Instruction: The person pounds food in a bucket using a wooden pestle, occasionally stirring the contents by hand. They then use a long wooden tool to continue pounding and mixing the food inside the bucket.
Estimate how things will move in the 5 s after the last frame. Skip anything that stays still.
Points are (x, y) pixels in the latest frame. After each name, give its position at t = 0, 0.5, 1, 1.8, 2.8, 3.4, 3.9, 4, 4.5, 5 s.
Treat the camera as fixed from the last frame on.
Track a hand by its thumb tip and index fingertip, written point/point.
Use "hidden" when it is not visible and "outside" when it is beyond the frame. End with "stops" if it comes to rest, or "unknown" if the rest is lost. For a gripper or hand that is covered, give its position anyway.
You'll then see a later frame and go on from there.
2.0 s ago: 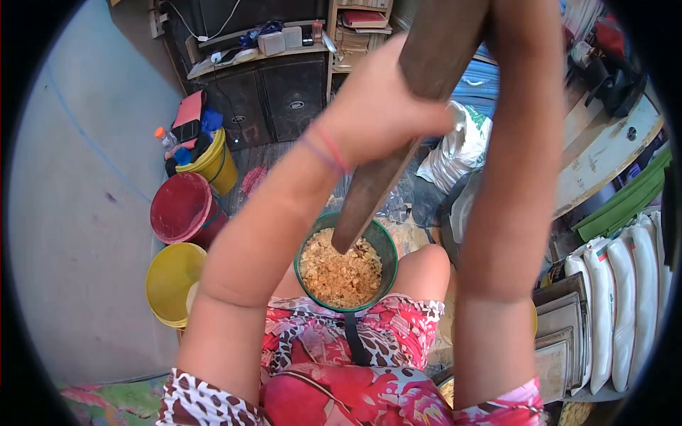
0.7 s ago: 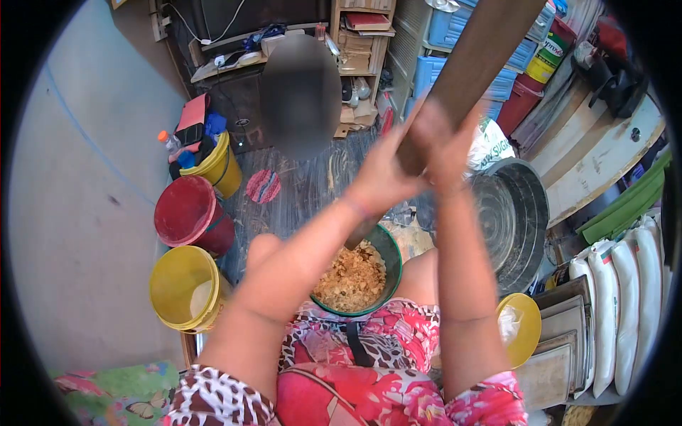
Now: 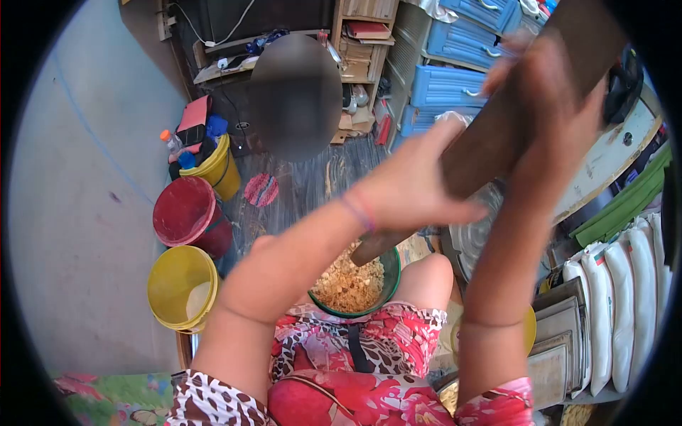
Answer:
long wooden pestle: (490, 144) (449, 114) (473, 100) (488, 132) (423, 121) (435, 122) (495, 139) (490, 135) (422, 127) (412, 130)
left hand: (479, 210)/(471, 130) (380, 245)/(377, 218) (420, 225)/(418, 184) (398, 239)/(403, 220) (375, 244)/(374, 224) (406, 230)/(382, 184) (413, 234)/(414, 190) (410, 231)/(415, 184) (393, 213)/(405, 178) (385, 211)/(399, 176)
right hand: (509, 67)/(542, 46) (363, 216)/(392, 192) (394, 177)/(444, 142) (375, 225)/(398, 205) (354, 228)/(370, 208) (399, 232)/(432, 174) (477, 196)/(452, 119) (501, 177)/(451, 94) (460, 116)/(393, 85) (450, 110)/(385, 82)

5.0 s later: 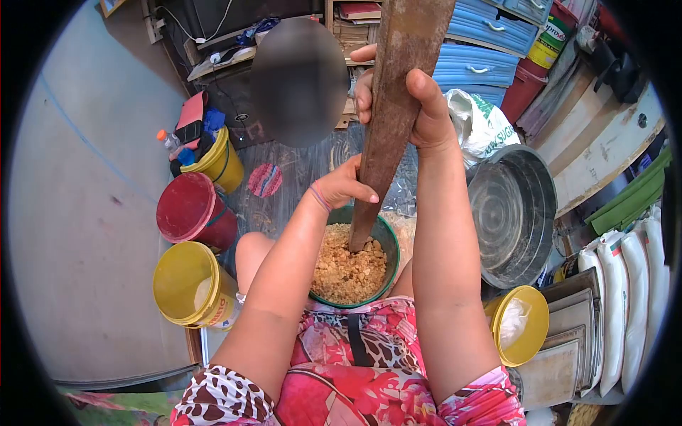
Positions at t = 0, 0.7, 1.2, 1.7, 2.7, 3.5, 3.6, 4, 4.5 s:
long wooden pestle: (394, 106) (399, 108) (421, 82) (478, 44) (517, 44) (473, 72) (468, 35) (465, 96) (495, 66)
left hand: (375, 199)/(391, 160) (378, 201)/(393, 160) (377, 226)/(373, 207) (495, 102)/(486, 40) (518, 128)/(502, 64) (437, 187)/(434, 130) (499, 120)/(493, 64) (398, 224)/(396, 196) (422, 215)/(423, 153)
right hand: (421, 75)/(353, 55) (423, 79)/(358, 56) (349, 212)/(364, 190) unknown

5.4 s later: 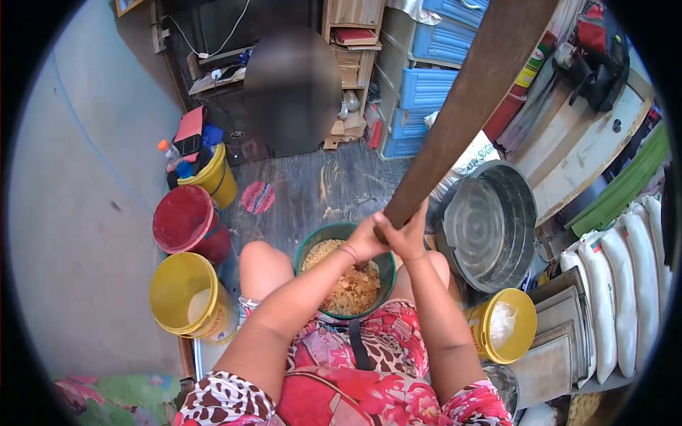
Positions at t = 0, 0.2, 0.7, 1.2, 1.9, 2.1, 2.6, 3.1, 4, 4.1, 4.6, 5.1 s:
long wooden pestle: (467, 106) (467, 89) (467, 121) (466, 121) (465, 120) (474, 104) (458, 110) (460, 110) (445, 118) (466, 115) (446, 102) (458, 130)
left hand: (402, 240)/(402, 207) (481, 147)/(470, 76) (385, 252)/(384, 221) (465, 181)/(466, 125) (379, 253)/(379, 224) (417, 220)/(418, 174) (400, 220)/(401, 184) (395, 233)/(396, 203) (371, 267)/(370, 239) (377, 267)/(376, 233) (448, 167)/(439, 118) (373, 264)/(371, 236)
right hand: (377, 211)/(412, 183) outside (368, 226)/(392, 205) (475, 55)/(516, 37) (369, 222)/(393, 202) (417, 141)/(461, 113) (402, 166)/(422, 145) (376, 195)/(420, 164) (348, 242)/(377, 214) (353, 241)/(389, 211) (458, 36)/(452, 27) (358, 235)/(383, 210)

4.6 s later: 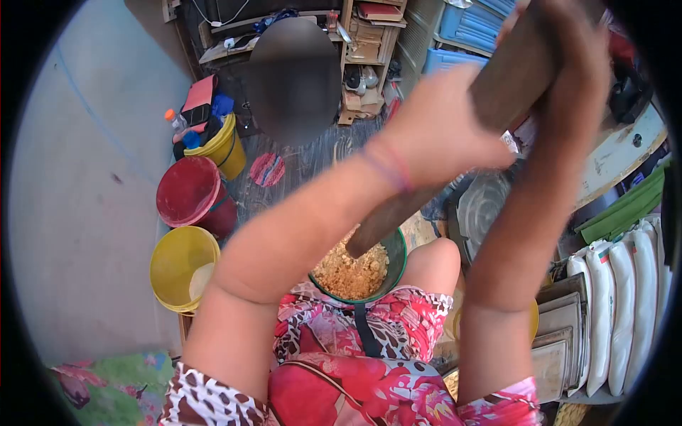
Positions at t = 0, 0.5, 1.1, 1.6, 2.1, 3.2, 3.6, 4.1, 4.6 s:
long wooden pestle: (506, 91) (489, 119) (524, 109) (530, 135) (552, 102) (570, 81) (510, 116) (542, 151) (507, 127)
left hand: (496, 161)/(489, 106) (388, 249)/(388, 219) (520, 166)/(513, 126) (425, 249)/(429, 217) (542, 163)/(534, 121) (550, 142)/(536, 84) (396, 236)/(395, 210) (440, 229)/(444, 190) (386, 239)/(385, 213)
right hand: (535, 24)/(522, 12) (377, 219)/(405, 194) (535, 60)/(548, 50) (415, 217)/(445, 195) (572, 54)/(567, 45) (608, 40)/(573, 24) (388, 213)/(402, 196) (502, 169)/(531, 112) (378, 211)/(396, 191)

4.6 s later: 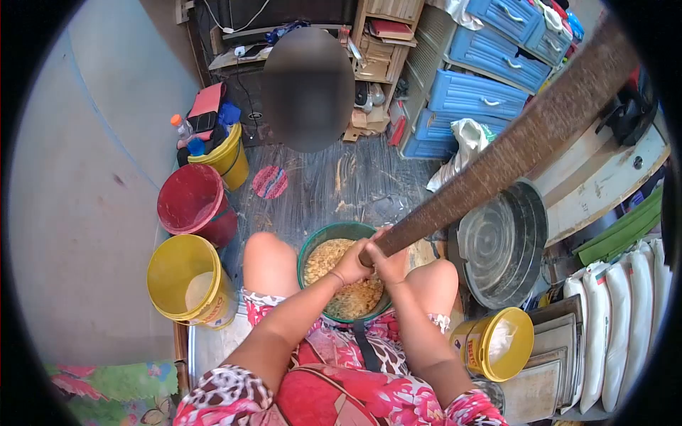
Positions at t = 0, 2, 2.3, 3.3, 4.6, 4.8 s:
long wooden pestle: (511, 154) (508, 125) (462, 134) (450, 141) (533, 180) (527, 175)
left hand: (386, 260)/(387, 234) (448, 223)/(444, 156) (380, 258)/(377, 237) (380, 267)/(381, 243) (398, 269)/(398, 243) (467, 256)/(479, 199)
right hand: (381, 234)/(399, 215) (484, 121)/(526, 108) (367, 232)/(398, 213) (363, 248)/(388, 224) (400, 248)/(449, 221) (561, 158)/(606, 109)

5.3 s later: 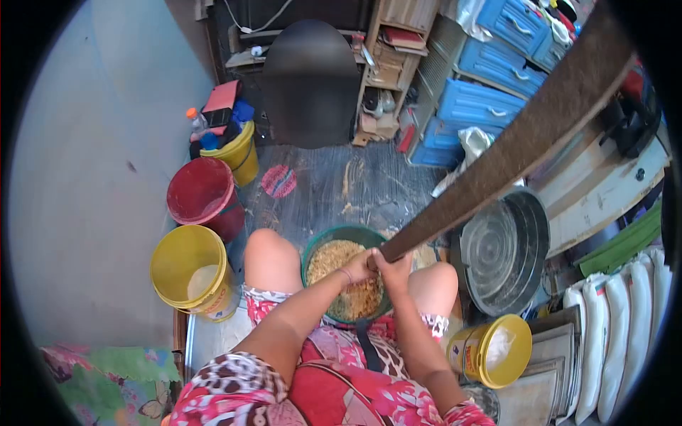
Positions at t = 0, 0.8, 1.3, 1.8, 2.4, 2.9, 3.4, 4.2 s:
long wooden pestle: (511, 149) (538, 161) (470, 139) (436, 127) (386, 139) (413, 134) (472, 153) (513, 167)
left hand: (381, 273)/(386, 254) (550, 186)/(549, 121) (386, 268)/(392, 249) (377, 267)/(380, 241) (373, 262)/(376, 242) (377, 259)/(380, 237) (382, 261)/(390, 245) (403, 263)/(401, 235)

